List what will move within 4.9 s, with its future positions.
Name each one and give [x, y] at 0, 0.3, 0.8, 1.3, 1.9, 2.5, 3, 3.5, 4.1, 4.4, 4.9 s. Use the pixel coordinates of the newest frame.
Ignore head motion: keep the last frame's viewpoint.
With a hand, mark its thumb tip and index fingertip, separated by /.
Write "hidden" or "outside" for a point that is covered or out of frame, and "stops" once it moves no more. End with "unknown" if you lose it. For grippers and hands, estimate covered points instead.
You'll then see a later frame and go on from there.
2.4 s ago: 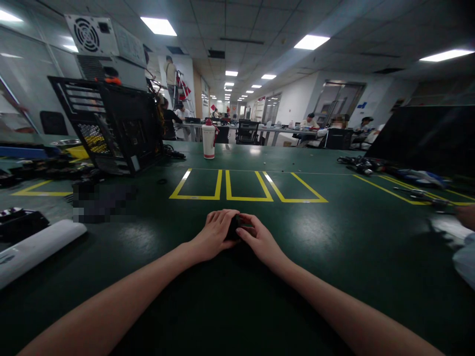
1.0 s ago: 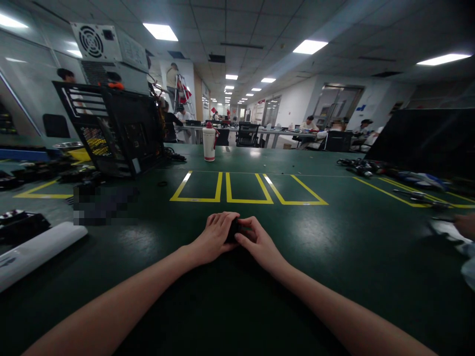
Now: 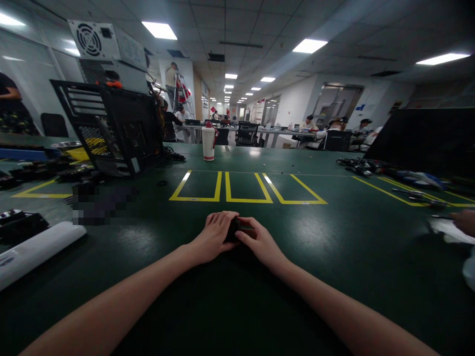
black plastic housing: [232, 230] [232, 230] [232, 230] [232, 230] [233, 230] [233, 229] [233, 230] [234, 228] [246, 223] [302, 232] [336, 248]
small black plastic part: hidden hidden hidden hidden hidden hidden hidden [245, 228] [260, 227] [317, 236] [346, 248]
left hand: [235, 242]/[241, 218] [236, 242]/[241, 217] [236, 242]/[241, 217] [235, 242]/[241, 217] [236, 242]/[240, 217] [235, 241]/[241, 217] [237, 242]/[241, 218] [236, 240]/[239, 216] [252, 231]/[247, 211] [295, 241]/[299, 215] [336, 262]/[341, 238]
right hand: [238, 234]/[236, 221] [239, 233]/[237, 224] [239, 232]/[239, 225] [237, 233]/[237, 224] [239, 233]/[239, 224] [239, 234]/[240, 225] [240, 231]/[240, 225] [242, 235]/[245, 224] [259, 234]/[257, 220] [313, 240]/[309, 222] [339, 253]/[336, 240]

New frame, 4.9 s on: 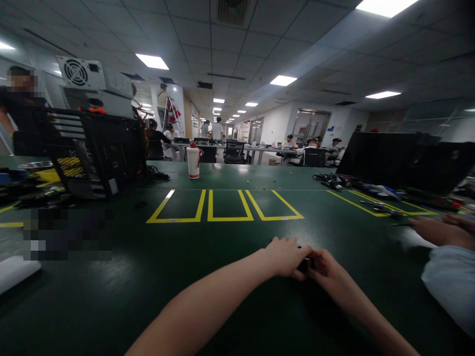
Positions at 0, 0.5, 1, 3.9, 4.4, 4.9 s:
black plastic housing: [305, 264] [236, 256] [210, 253] hidden [6, 335] [189, 245]
small black plastic part: [313, 264] [243, 255] [223, 252] [239, 242] [237, 244] hidden
left hand: [306, 280]/[310, 254] [241, 272]/[244, 245] [214, 258]/[216, 243] unknown
right hand: [307, 269]/[305, 257] [241, 257]/[237, 244] [215, 256]/[216, 243] [237, 247]/[235, 239] [236, 248]/[234, 240] [204, 249]/[202, 243]

